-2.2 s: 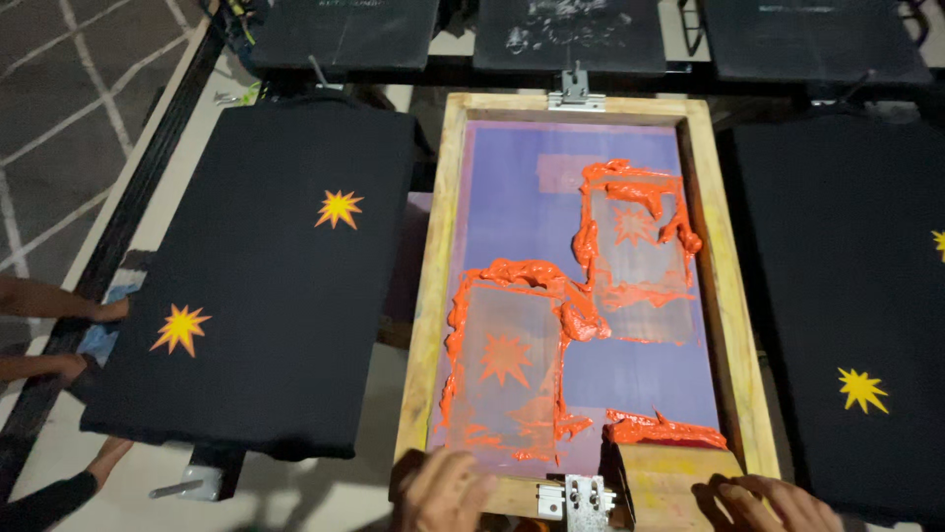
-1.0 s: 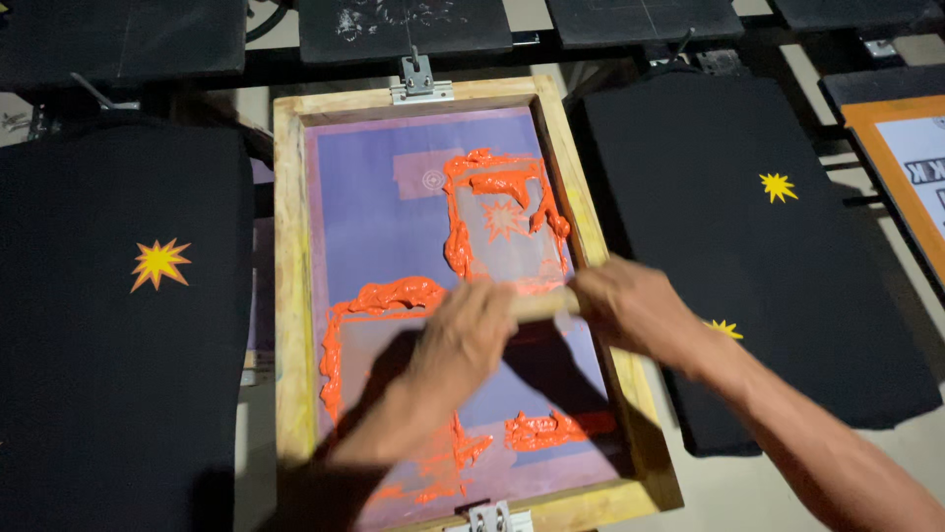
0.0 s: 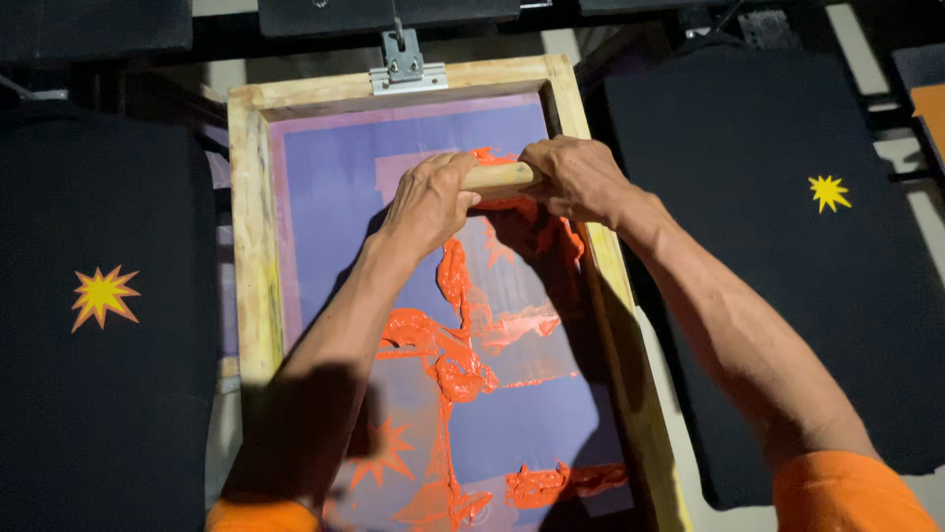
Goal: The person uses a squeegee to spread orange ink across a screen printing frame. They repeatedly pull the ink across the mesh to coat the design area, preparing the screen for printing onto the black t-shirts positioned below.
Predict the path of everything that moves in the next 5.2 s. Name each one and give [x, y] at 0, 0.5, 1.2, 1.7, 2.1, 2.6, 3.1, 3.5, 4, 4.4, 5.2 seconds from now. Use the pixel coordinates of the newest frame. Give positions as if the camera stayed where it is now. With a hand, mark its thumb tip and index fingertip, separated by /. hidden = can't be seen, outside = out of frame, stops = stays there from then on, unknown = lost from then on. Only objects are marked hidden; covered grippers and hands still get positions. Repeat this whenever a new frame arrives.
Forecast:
wooden squeegee: [499, 180] [529, 311] [495, 176] [520, 301] [485, 160] [512, 258] [498, 185] [505, 204] [496, 184] [515, 291] [509, 239]
left hand: [473, 199]/[476, 174] [493, 327]/[500, 310] [464, 196]/[469, 180] [492, 322]/[496, 298] [462, 178]/[463, 159] [474, 276]/[483, 258] [465, 208]/[476, 181] [463, 222]/[479, 208] [465, 204]/[468, 189] [484, 310]/[491, 287] [477, 255]/[481, 242]
right hand: [537, 194]/[543, 176] [570, 318]/[574, 304] [543, 197]/[539, 173] [557, 310]/[557, 293] [528, 173]/[531, 157] [548, 270]/[558, 252] [531, 205]/[545, 192] [546, 220]/[544, 209] [538, 201]/[537, 183] [552, 303]/[553, 283] [545, 254]/[553, 238]

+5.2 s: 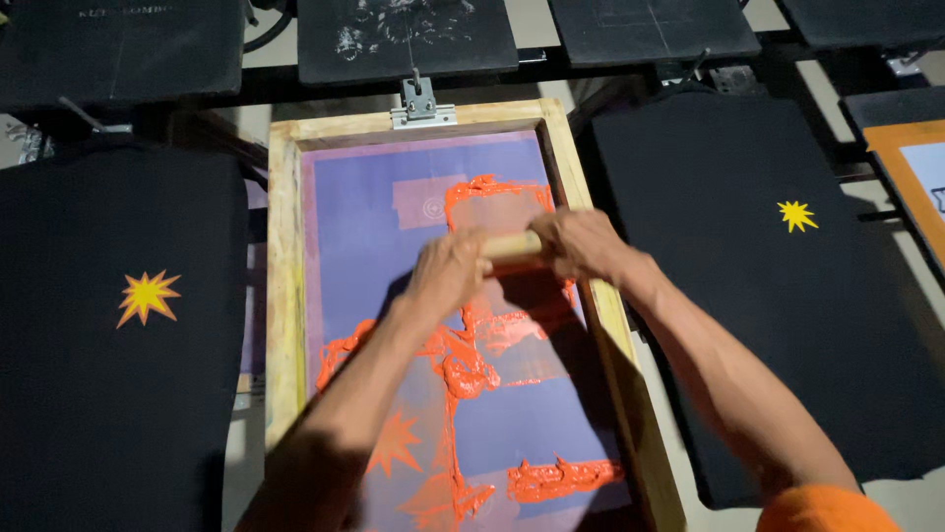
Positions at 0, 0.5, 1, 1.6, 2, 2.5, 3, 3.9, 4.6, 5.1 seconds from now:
wooden squeegee: [509, 250] [500, 317] [369, 393] [371, 369] [369, 408] [379, 485] [373, 378] [366, 386] [368, 363] outside
left hand: [482, 263]/[485, 251] [469, 329]/[472, 304] [332, 418]/[342, 411] [339, 386]/[341, 373] [333, 441]/[337, 420] [336, 501]/[345, 474] [331, 401]/[333, 389] [329, 411]/[337, 402] [335, 383]/[340, 365] outside/[351, 529]
right hand: [542, 263]/[549, 250] [530, 338]/[534, 315] [416, 400]/[402, 388] [410, 370]/[411, 362] [416, 417]/[418, 396] [435, 484]/[426, 465] [412, 387]/[417, 368] [408, 396]/[402, 387] [417, 377]/[412, 355] outside/[419, 515]

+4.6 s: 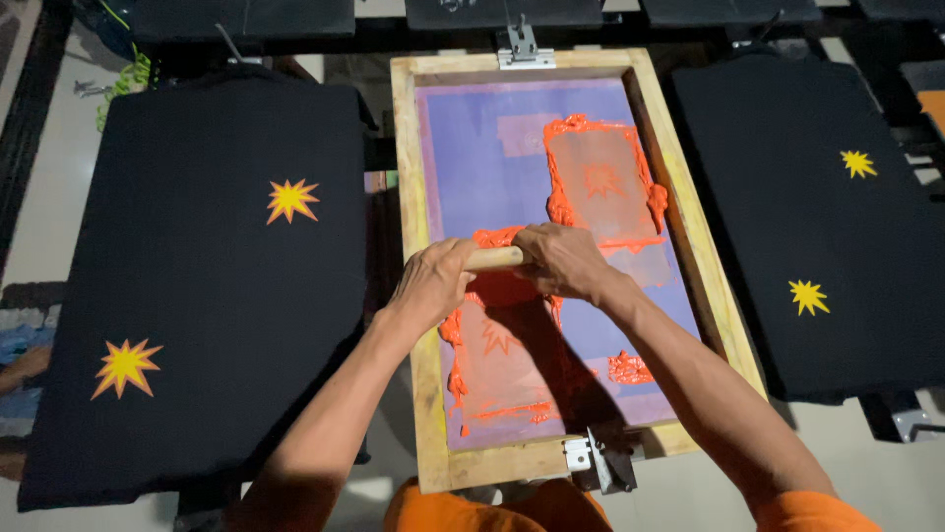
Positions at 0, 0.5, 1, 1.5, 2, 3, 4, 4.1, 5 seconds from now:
wooden squeegee: [493, 262] [514, 396] [494, 274] [493, 259] [518, 404] [490, 250] [514, 416] [527, 435] [518, 407]
left hand: [467, 276]/[473, 260] [477, 405]/[495, 383] [465, 301]/[473, 287] [466, 276]/[472, 261] [478, 410]/[496, 391] [465, 263]/[471, 252] [487, 457]/[477, 419] [470, 473]/[452, 443] [426, 429]/[441, 432]
right hand: [531, 279]/[530, 257] [566, 402]/[544, 382] [529, 287]/[527, 287] [529, 277]/[529, 261] [574, 409]/[557, 390] [529, 257]/[529, 249] [555, 432]/[535, 418] [561, 442]/[541, 440] [551, 408]/[543, 398]

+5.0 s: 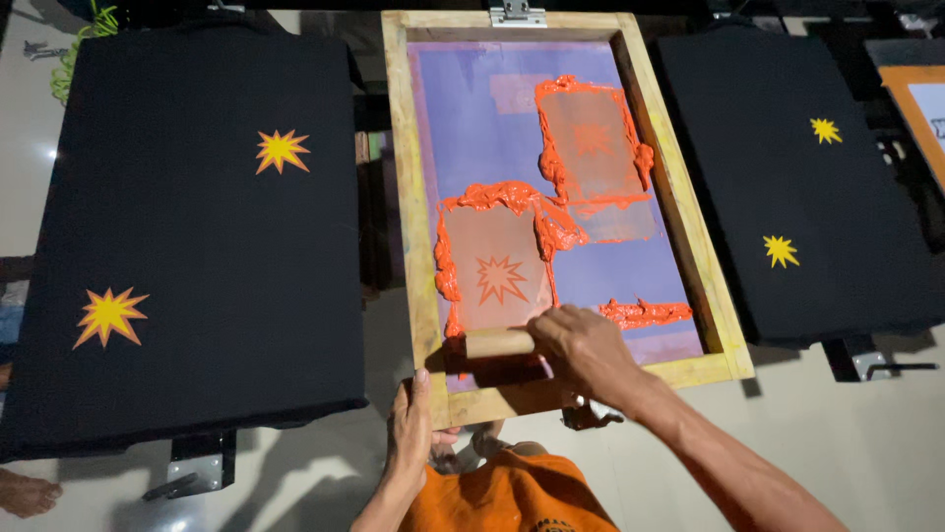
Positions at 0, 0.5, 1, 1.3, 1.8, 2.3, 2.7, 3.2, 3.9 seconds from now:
wooden squeegee: [514, 347] [518, 319] [528, 334] [522, 357] [542, 355] [534, 358] [512, 298] [502, 206] [648, 202]
left hand: [421, 374]/[434, 381] [422, 372]/[431, 377] [421, 365]/[429, 377] [418, 367]/[433, 383] [419, 371]/[437, 394] [418, 369]/[435, 397] [418, 375]/[438, 400] [422, 375]/[443, 399] [410, 377]/[433, 393]
right hand: [545, 348]/[538, 338] [550, 315]/[539, 310] [560, 334]/[542, 324] [555, 365]/[543, 354] [593, 372]/[572, 351] [554, 374]/[555, 345] [565, 298]/[534, 283] [539, 206]/[535, 203] [668, 225]/[685, 217]

